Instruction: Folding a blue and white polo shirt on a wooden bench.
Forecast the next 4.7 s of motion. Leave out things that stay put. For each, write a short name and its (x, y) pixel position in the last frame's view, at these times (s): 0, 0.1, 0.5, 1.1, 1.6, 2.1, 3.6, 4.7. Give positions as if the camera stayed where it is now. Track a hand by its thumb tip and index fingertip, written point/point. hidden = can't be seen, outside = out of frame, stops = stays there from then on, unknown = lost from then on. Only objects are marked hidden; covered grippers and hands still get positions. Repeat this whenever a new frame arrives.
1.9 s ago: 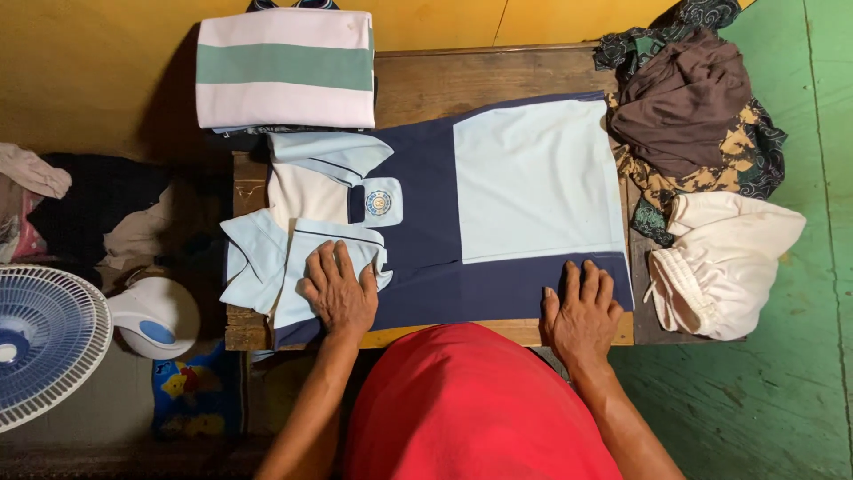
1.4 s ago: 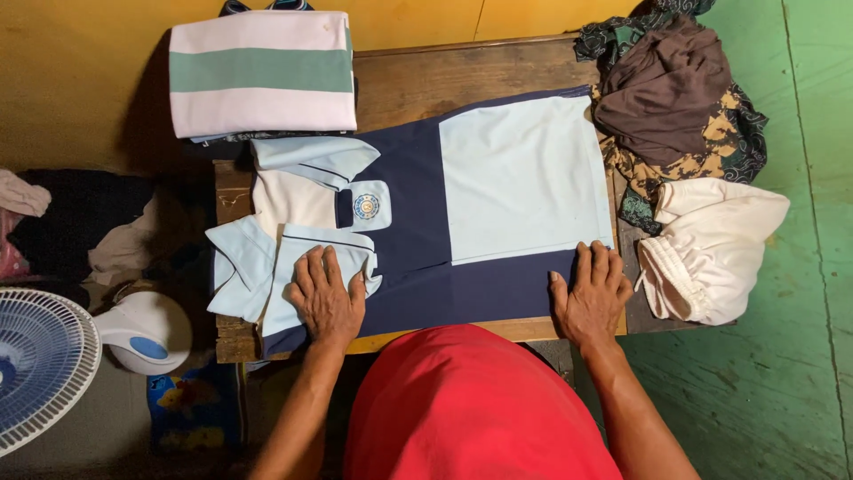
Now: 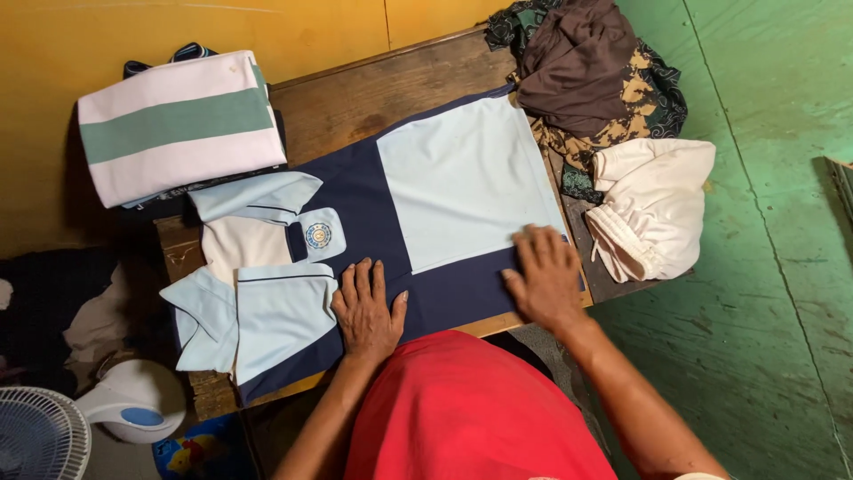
navy and light blue polo shirt: (380, 243) (380, 243) (380, 243) (380, 243) (380, 243) (383, 249) (394, 249) (397, 282)
left hand: (405, 291)/(380, 262) (405, 290)/(380, 262) (404, 289)/(379, 263) (370, 323)/(350, 298) (305, 283)/(293, 270) (299, 227)/(287, 216) (308, 260)/(305, 257) (283, 320)/(254, 325)
right hand: (502, 271)/(511, 237) (475, 281)/(483, 243) (465, 293)/(468, 253) (515, 280)/(527, 243) (523, 282)/(538, 243) (520, 286)/(536, 247) (508, 94)/(506, 94) (554, 210)/(549, 192)

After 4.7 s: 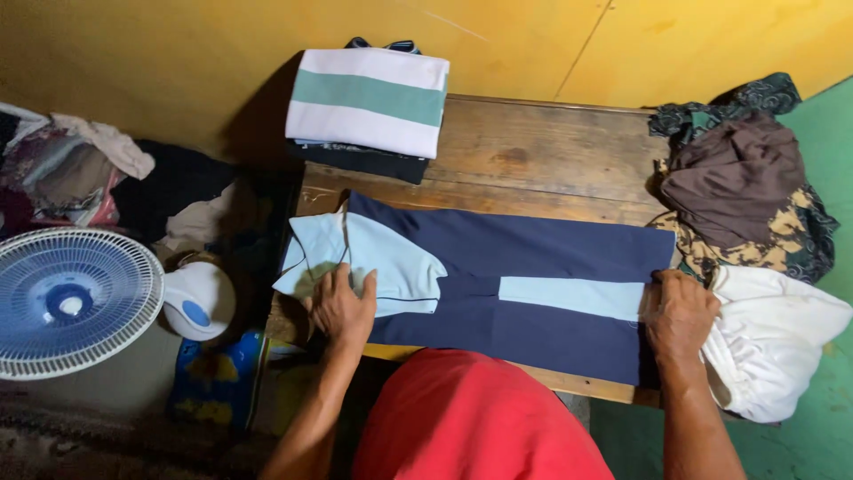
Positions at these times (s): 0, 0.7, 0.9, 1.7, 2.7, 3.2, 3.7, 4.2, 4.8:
left hand: (372, 274)/(347, 267) (341, 276)/(331, 266) (344, 276)/(335, 266) (347, 261)/(330, 262) (334, 193)/(332, 200) (418, 254)/(398, 238) (371, 303)/(358, 283) (363, 299)/(339, 291) (351, 303)/(326, 288)
right hand: (657, 289)/(659, 270) (666, 298)/(670, 291) (651, 309)/(654, 304) (640, 292)/(663, 284) (617, 276)/(643, 257) stops

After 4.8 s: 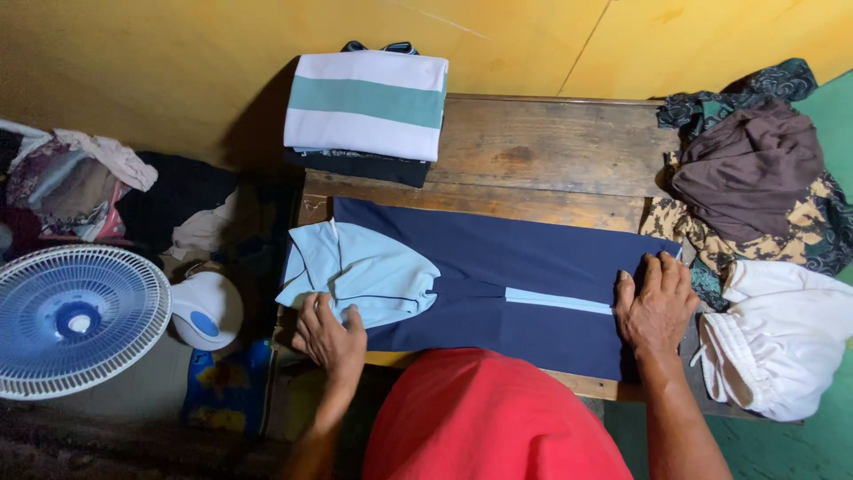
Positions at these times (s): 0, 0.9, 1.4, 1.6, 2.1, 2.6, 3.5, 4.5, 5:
left hand: (354, 310)/(328, 295) (412, 306)/(401, 294) (426, 272)/(410, 254) (436, 260)/(410, 234) (429, 267)/(399, 238) (390, 224)/(358, 205) (391, 222)/(364, 198) (426, 244)/(407, 213) (419, 243)/(401, 211)
right hand: (624, 275)/(649, 256) (625, 267)/(649, 253) (608, 264)/(635, 245) (581, 261)/(608, 236) (581, 271)/(615, 248) (586, 270)/(614, 249) (584, 270)/(615, 249) (439, 251)/(447, 220) (579, 249)/(595, 219)

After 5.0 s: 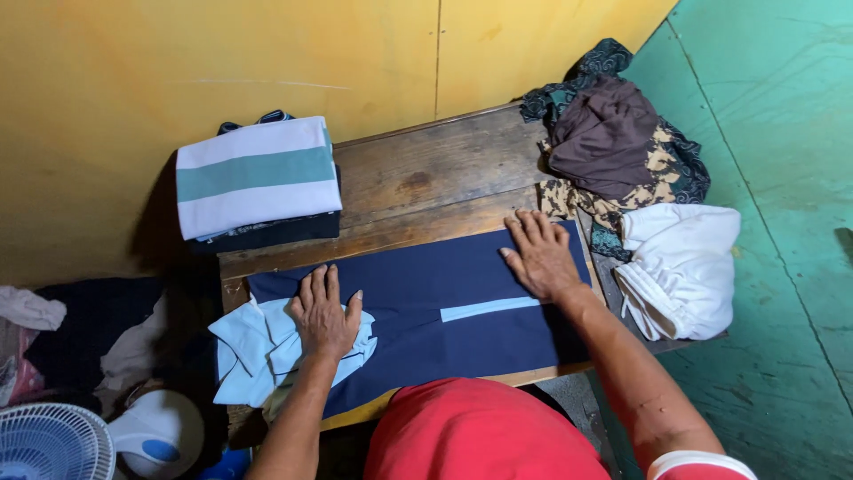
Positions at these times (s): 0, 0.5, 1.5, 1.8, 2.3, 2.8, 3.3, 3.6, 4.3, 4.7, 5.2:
left hand: (358, 292)/(332, 268) (354, 291)/(331, 266) (358, 290)/(338, 267) (355, 306)/(336, 284) (324, 325)/(302, 302) (353, 355)/(330, 326) (346, 353)/(326, 324) stops
right hand: (503, 252)/(508, 220) (490, 272)/(497, 242) (530, 279)/(540, 248) (533, 279)/(544, 249) (539, 283)/(550, 253) (534, 286)/(548, 252) (533, 274)/(548, 242) (551, 275)/(570, 255) (571, 267)/(597, 270) (573, 270)/(595, 272) (569, 272)/(582, 276)

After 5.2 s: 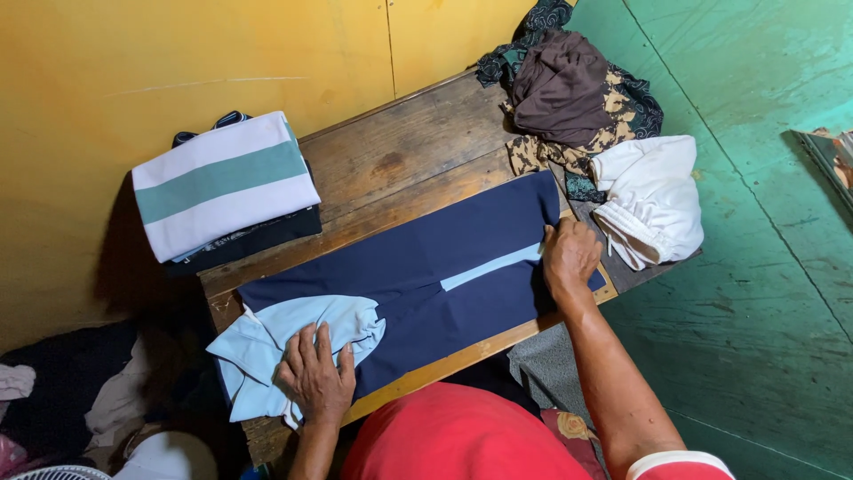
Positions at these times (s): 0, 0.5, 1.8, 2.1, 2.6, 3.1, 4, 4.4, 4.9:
navy and light blue polo shirt: (414, 289) (415, 291) (414, 291) (415, 291) (413, 291) (427, 292) (378, 314) (369, 316) (377, 309)
left hand: (347, 344)/(323, 324) (348, 345)/(324, 324) (347, 345)/(323, 324) (348, 345)/(322, 324) (347, 345)/(322, 323) (364, 332)/(340, 314) (307, 387)/(296, 374) (327, 402)/(308, 387) (335, 374)/(329, 354)
right hand: (550, 229)/(562, 230) (552, 228)/(573, 215) (556, 231)/(560, 233) (552, 231)/(583, 209) (546, 233)/(551, 231) (568, 223)/(588, 225) (346, 359)/(340, 309) (407, 345)/(408, 316) (434, 348)/(433, 321)

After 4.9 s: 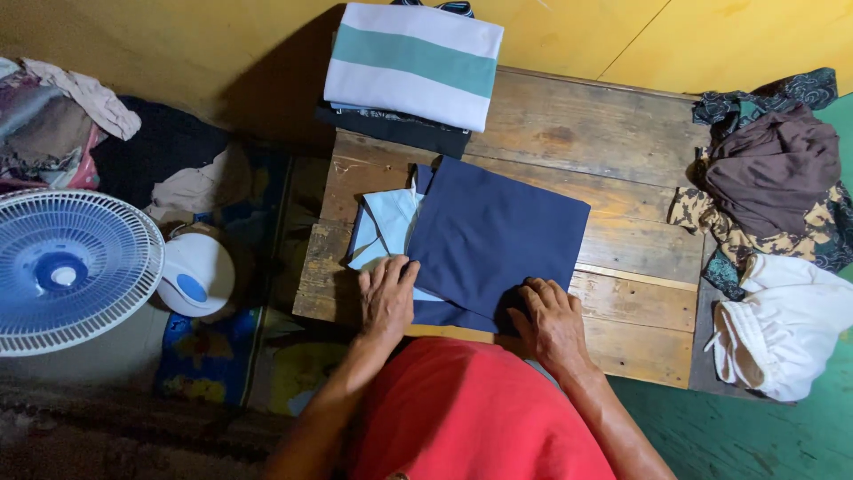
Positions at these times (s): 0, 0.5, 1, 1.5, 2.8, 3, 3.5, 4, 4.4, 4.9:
navy and light blue polo shirt: (475, 248) (470, 251) (463, 253) (466, 253) (553, 250) (552, 247) (544, 245) (552, 245) (548, 246) (548, 252)
left hand: (410, 279)/(417, 260) (399, 310)/(407, 299) (393, 320)/(385, 294) (393, 312)/(388, 285) (511, 270)/(488, 239) (494, 252)/(476, 221) (485, 244)/(468, 218) (486, 245)/(467, 220) (484, 245)/(466, 221) (499, 186)/(479, 177)
right hand: (508, 312)/(520, 288) (515, 313)/(526, 291) (569, 239)/(592, 219) (564, 229)/(567, 224) (614, 344)/(612, 352) (581, 353)/(580, 367) (637, 266)/(642, 268) (633, 225)/(641, 222) (624, 209)/(636, 199) (627, 213)/(636, 207)

